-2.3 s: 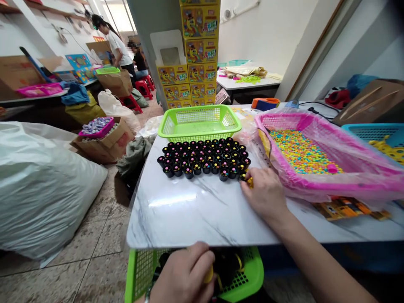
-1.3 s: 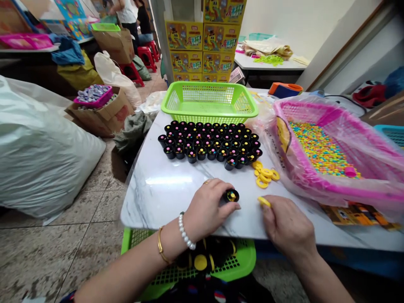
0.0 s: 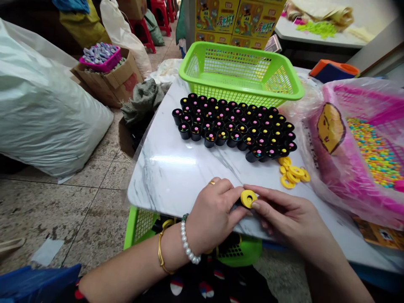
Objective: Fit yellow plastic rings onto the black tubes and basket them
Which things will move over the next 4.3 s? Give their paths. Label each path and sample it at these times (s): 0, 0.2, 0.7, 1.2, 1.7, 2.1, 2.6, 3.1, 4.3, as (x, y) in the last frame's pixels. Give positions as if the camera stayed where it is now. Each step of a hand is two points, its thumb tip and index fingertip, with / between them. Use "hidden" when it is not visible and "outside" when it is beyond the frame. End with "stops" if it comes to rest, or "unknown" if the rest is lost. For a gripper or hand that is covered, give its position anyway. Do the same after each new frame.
black tube: (243, 200) (245, 202) (248, 204) (247, 203) (245, 203) (245, 202) (246, 209) (244, 211) (249, 222)
yellow plastic ring: (249, 199) (251, 201) (251, 203) (250, 201) (248, 202) (249, 199) (250, 207) (249, 208) (253, 221)
left hand: (250, 208)/(248, 198) (250, 208)/(248, 196) (252, 196)/(250, 204) (253, 211)/(255, 190) (249, 212)/(255, 207) (260, 224)/(253, 187) (258, 215)/(254, 204) (255, 219)/(252, 206) (258, 223)/(243, 218)
right hand: (254, 205)/(245, 189) (254, 204)/(244, 191) (252, 198)/(243, 192) (256, 198)/(255, 197) (247, 197)/(247, 186) (260, 195)/(256, 188) (299, 187)/(301, 185) (290, 190)/(300, 175) (249, 205)/(254, 212)

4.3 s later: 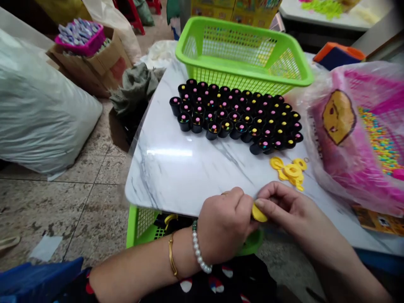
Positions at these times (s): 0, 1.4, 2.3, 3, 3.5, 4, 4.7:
black tube: (259, 147) (259, 150) (245, 192) (253, 197) (251, 195) (250, 192) (251, 191)
yellow plastic ring: hidden (294, 182) (252, 191) (256, 195) (254, 192) (251, 189) (253, 187)
left hand: (264, 215)/(248, 210) (265, 160)/(253, 149) (251, 200)/(246, 190) (255, 185)/(252, 195) (259, 204)/(259, 185) (254, 202)/(257, 187) (248, 198)/(269, 184)
right hand: (256, 198)/(259, 204) (301, 188)/(298, 184) (258, 186)/(260, 188) (256, 185)/(259, 189) (276, 186)/(267, 180) (249, 185)/(256, 183) (309, 186)/(303, 183)

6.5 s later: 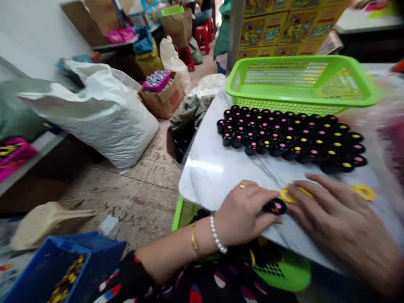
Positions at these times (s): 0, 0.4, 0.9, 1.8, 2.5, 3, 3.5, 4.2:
yellow plastic ring: (288, 195) (305, 192) (284, 207) (279, 203) (283, 204) (278, 200) (278, 198) hidden
left hand: (288, 223)/(282, 196) (283, 215)/(283, 198) (282, 211)/(282, 198) (288, 214)/(284, 210) (288, 221)/(291, 193) (284, 211)/(287, 186) (287, 214)/(283, 195) (273, 214)/(262, 188)
right hand: (292, 209)/(289, 191) (309, 198)/(301, 192) (286, 205)/(276, 190) (282, 202)/(277, 193) (307, 207)/(291, 203) (303, 207)/(292, 209) (271, 197)/(287, 198) (323, 205)/(325, 200)

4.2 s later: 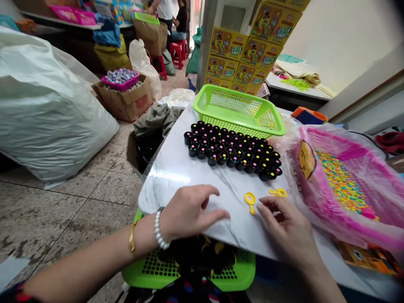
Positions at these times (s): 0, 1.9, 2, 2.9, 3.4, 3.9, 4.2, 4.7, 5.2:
black tube: (213, 159) (225, 203) (228, 205) (231, 210) (232, 210) (230, 210) (226, 210) (231, 226) hidden
yellow plastic ring: (250, 199) (248, 200) (241, 199) (233, 208) (235, 208) (233, 208) (230, 206) (233, 222) hidden
yellow plastic ring: hidden hidden hidden hidden hidden (277, 201) (277, 201) (277, 201) (262, 209)
left hand: (226, 218)/(219, 196) (218, 208)/(226, 194) (221, 215)/(228, 204) (233, 198)/(230, 211) (236, 217)/(238, 203) (235, 218)/(237, 206) (235, 220)/(234, 211) (233, 235)/(230, 222) (204, 174)/(191, 169)
right hand: (259, 206)/(261, 202) (253, 197)/(243, 204) (248, 199)/(241, 206) (234, 200)/(239, 206) (250, 205)/(242, 202) (227, 204)/(236, 205) (236, 205)/(234, 203) (248, 209)/(242, 201) (252, 216)/(259, 201)

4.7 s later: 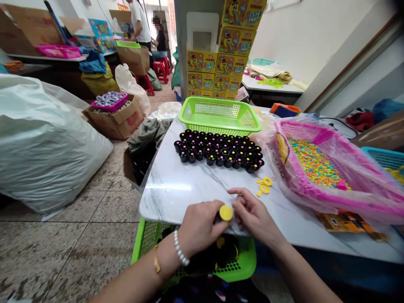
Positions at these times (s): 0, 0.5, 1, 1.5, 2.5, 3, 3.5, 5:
black tube: (184, 157) (184, 157) (191, 175) (213, 202) (213, 202) (215, 206) (213, 213) hidden
yellow plastic ring: (264, 189) (250, 197) (216, 218) (225, 211) (215, 199) (217, 203) (214, 210) hidden
black tube: (192, 157) (192, 157) (192, 157) (192, 157) (192, 157) (192, 157) (192, 157) (211, 204)
yellow plastic ring: (267, 182) (267, 182) (267, 182) (267, 182) (267, 182) (267, 182) (267, 182) (216, 205)
left hand: (227, 223)/(223, 213) (194, 174)/(182, 172) (195, 181)/(191, 173) (215, 209)/(213, 199) (213, 195)/(216, 202) (220, 211)/(221, 201) (217, 216)/(217, 201) (214, 211)/(216, 202)
right hand: (235, 198)/(231, 193) (242, 205)/(247, 191) (217, 223)/(216, 214) (221, 210)/(221, 207) (213, 195)/(216, 197) (223, 195)/(222, 198) (225, 191)/(222, 190) (216, 200)/(220, 202)

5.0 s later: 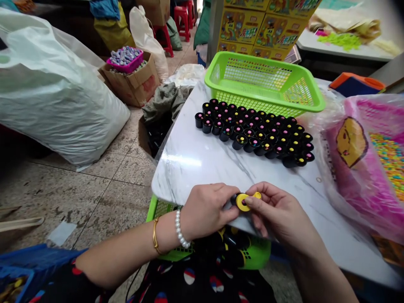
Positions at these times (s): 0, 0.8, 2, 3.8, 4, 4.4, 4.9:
black tube: hidden hidden hidden hidden (379, 127) outside (387, 182)
left hand: (238, 207)/(241, 197) (249, 204)/(243, 206) (248, 212)/(247, 200) (219, 259)/(235, 257) (212, 244)/(231, 242) (206, 228)/(225, 223) (232, 253)/(249, 249)
right hand: (245, 197)/(247, 199) (242, 193)/(249, 200) (239, 196)/(241, 192) unknown

